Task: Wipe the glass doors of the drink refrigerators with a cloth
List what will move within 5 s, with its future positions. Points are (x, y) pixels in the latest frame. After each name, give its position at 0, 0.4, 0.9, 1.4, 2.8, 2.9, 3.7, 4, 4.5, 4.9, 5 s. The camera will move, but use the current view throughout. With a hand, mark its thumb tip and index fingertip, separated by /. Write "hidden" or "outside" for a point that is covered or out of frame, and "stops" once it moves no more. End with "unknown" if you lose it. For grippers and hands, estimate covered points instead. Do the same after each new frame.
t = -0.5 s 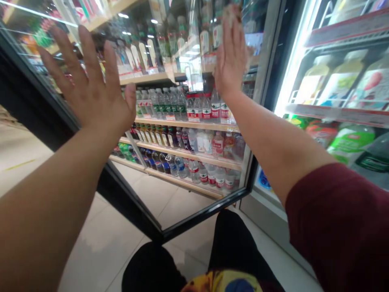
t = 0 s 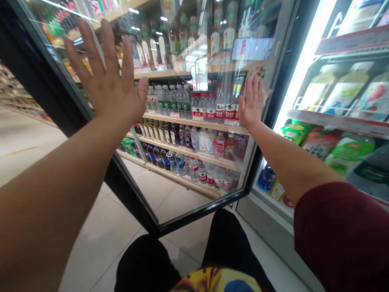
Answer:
patterned beige cloth: (256, 85) (243, 119) (235, 101) (183, 125) (193, 134) (188, 171) (216, 107) (201, 86) (151, 76) (172, 70) (207, 52)
left hand: (145, 91)/(126, 39) (145, 92)/(127, 39) (156, 122)/(143, 91) (159, 152)/(149, 135) stops
right hand: (244, 92)/(250, 80) (236, 125)/(236, 115) (224, 117)/(225, 101) (173, 136)/(160, 124) (183, 152)/(172, 139) (185, 176)/(172, 177) (206, 131)/(199, 115) (189, 115)/(181, 96) (144, 98)/(127, 77) (170, 90)/(155, 67) (188, 70)/(183, 45)

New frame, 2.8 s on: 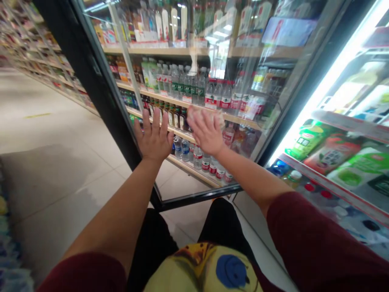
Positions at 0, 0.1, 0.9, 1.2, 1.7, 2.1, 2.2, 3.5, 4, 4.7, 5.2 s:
patterned beige cloth: (207, 119) (196, 156) (236, 94) (227, 67) (179, 46) (201, 43) (242, 26) hidden hidden hidden (290, 89)
left hand: (174, 132)/(165, 114) (173, 132)/(165, 114) (172, 132)/(164, 113) (173, 132)/(164, 113) (173, 133)/(166, 113) (173, 132)/(165, 114) (173, 134)/(165, 114) (171, 55)/(154, 17) (168, 62)/(156, 21) (177, 55)/(160, 17) (167, 58)/(158, 12)
right hand: (195, 136)/(186, 121) (193, 161)/(180, 159) (221, 119)/(217, 100) (209, 98)/(203, 76) (168, 71)/(152, 44) (195, 66)/(183, 37) (217, 46)/(217, 14) unknown

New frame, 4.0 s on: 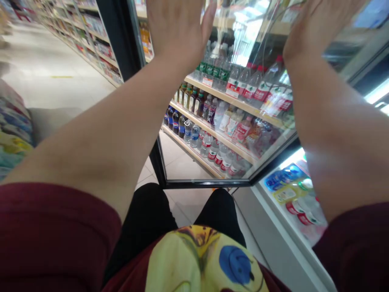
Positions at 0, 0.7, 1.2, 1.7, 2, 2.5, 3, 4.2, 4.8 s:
patterned beige cloth: hidden hidden (338, 84) (301, 67) (261, 57) hidden hidden (209, 136) (265, 104)
glass refrigerator door: (230, 65) (232, 62) (235, 57) (235, 57) (235, 56) (232, 61) (230, 65) (232, 64) (235, 63)
left hand: (205, 21)/outside (222, 9)/outside (207, 14)/outside (209, 13)/outside (208, 18)/outside (208, 19)/outside (203, 16)/outside (188, 113)/(182, 89) (188, 112)/(182, 88)

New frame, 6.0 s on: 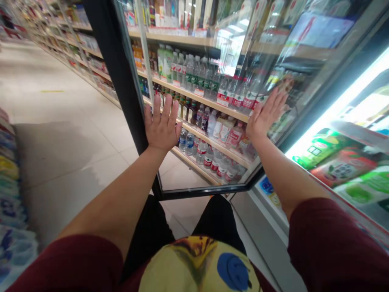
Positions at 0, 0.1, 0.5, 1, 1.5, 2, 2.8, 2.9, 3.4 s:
patterned beige cloth: (277, 96) (282, 91) (238, 83) (217, 29) outside outside (293, 37) (253, 74) (287, 93)
glass refrigerator door: (222, 75) (222, 75) (222, 75) (227, 70) (228, 71) (227, 72) (229, 76) (229, 80) (230, 70)
left hand: (182, 123)/(174, 102) (182, 124)/(174, 103) (182, 123)/(177, 102) (181, 122)/(177, 102) (177, 62)/(165, 15) (177, 62)/(169, 4) (180, 59)/(172, 12) (179, 60)/(172, 15) (182, 61)/(166, 7)
right hand: (266, 98)/(281, 84) (266, 91)/(281, 74) (221, 95)/(225, 75) (196, 60)/(193, 27) (198, 49)/(193, 15) (211, 14)/outside (258, 56)/(277, 29) (232, 92)/(236, 69) (268, 104)/(274, 91)

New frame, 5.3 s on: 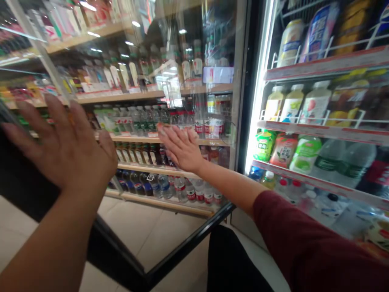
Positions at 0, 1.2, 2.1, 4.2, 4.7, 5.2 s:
patterned beige cloth: (179, 135) (170, 99) (149, 108) (170, 166) (199, 226) hidden
glass refrigerator door: (146, 122) (133, 70) (128, 65) hidden hidden outside
left hand: (115, 153)/(73, 98) (94, 141)/(54, 105) (94, 142)/(52, 111) unknown
right hand: (169, 151)/(159, 138) (151, 114)/(144, 86) (128, 126)/(116, 96) (152, 191)/(147, 171) (159, 283)/(177, 202) unknown

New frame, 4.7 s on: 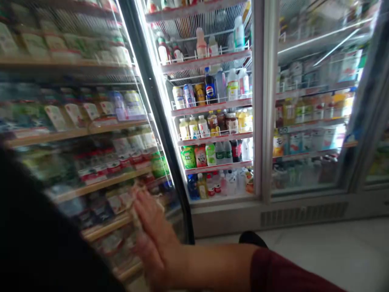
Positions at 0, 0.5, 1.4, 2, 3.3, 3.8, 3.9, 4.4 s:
patterned beige cloth: (145, 207) (298, 129) (261, 99) (227, 131) (218, 97) (190, 116) (190, 117) (193, 107)
glass refrigerator door: hidden (208, 119) (207, 110) (201, 116) stops
right hand: (129, 251)/(129, 199) (317, 107)/(309, 88) (257, 105)/(248, 95) (222, 137)/(215, 132) (206, 98)/(208, 88) (211, 108)/(207, 97) (222, 109)/(221, 99) (230, 114)/(226, 105)

